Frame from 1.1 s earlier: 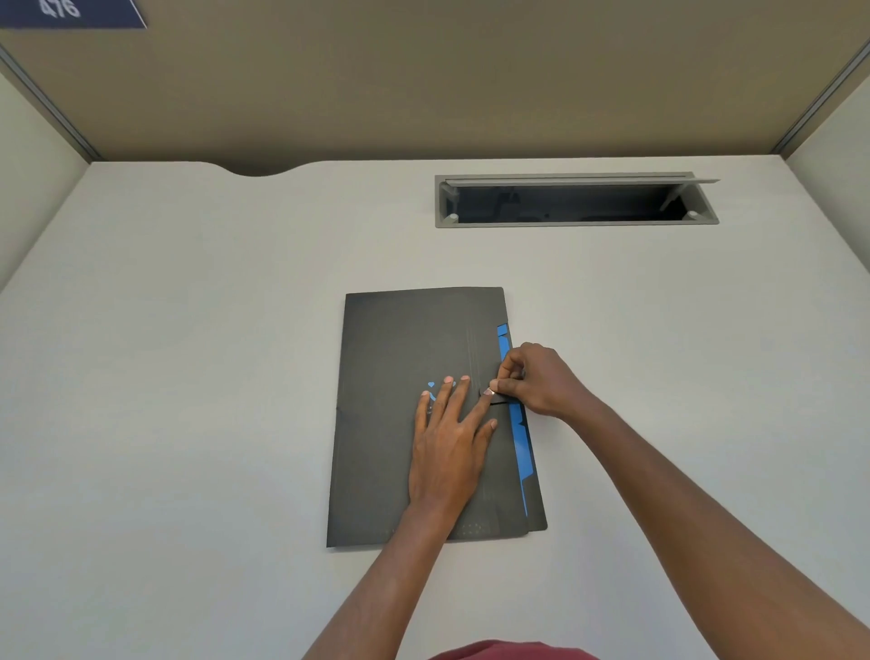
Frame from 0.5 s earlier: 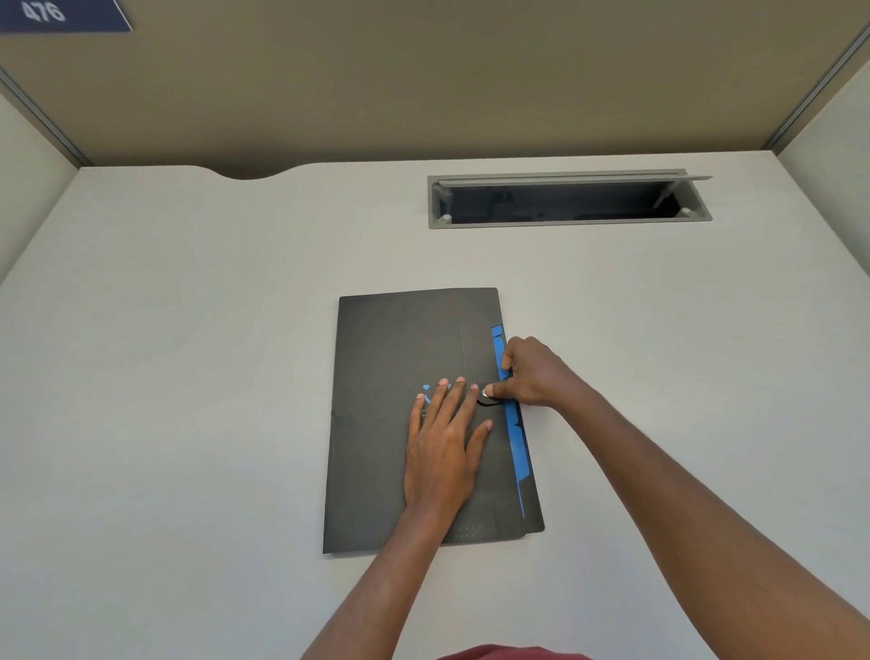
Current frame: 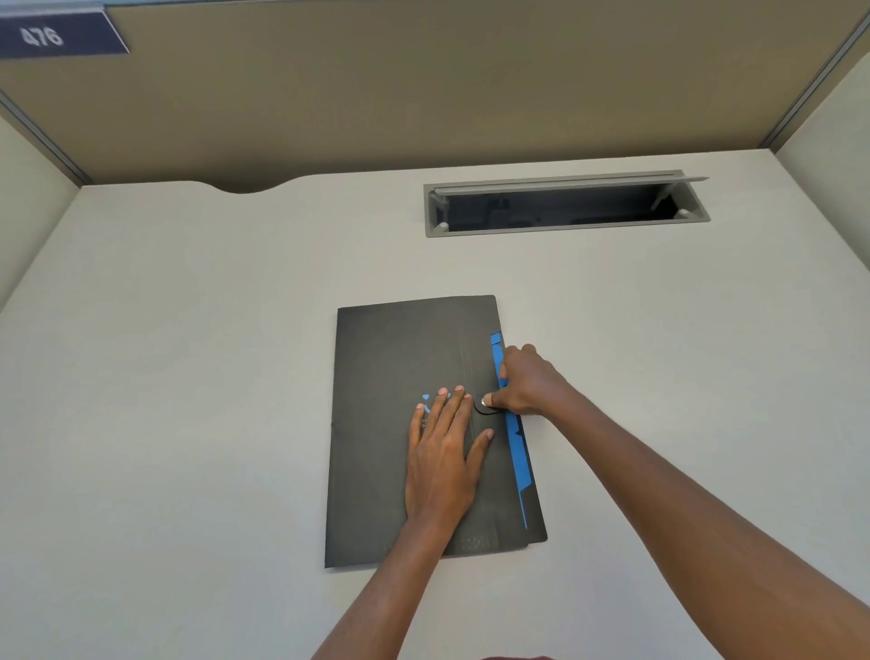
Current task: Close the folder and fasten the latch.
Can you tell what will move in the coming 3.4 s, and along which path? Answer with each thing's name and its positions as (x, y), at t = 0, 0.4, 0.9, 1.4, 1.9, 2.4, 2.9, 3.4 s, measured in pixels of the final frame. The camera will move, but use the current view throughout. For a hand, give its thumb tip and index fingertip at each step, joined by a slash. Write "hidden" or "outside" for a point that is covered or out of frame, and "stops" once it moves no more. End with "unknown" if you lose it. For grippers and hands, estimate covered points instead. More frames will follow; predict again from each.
dark gray folder with blue smiley: (427, 423) (430, 423) (430, 420) (433, 409) (426, 395) (364, 308) (348, 282) (350, 281)
left hand: (488, 428)/(467, 393) (413, 413)/(404, 388) (347, 411)/(329, 404) (340, 406)/(340, 397) (333, 391)/(327, 382) (279, 310)/(276, 304) (272, 283)/(272, 281) (275, 282)/(275, 282)
right hand: (482, 399)/(505, 369) (521, 382)/(531, 386) (484, 421)/(514, 403) (510, 404)/(518, 396) (505, 386)/(509, 377) (438, 299)/(442, 296) (411, 272)/(418, 271) (412, 272)/(421, 273)

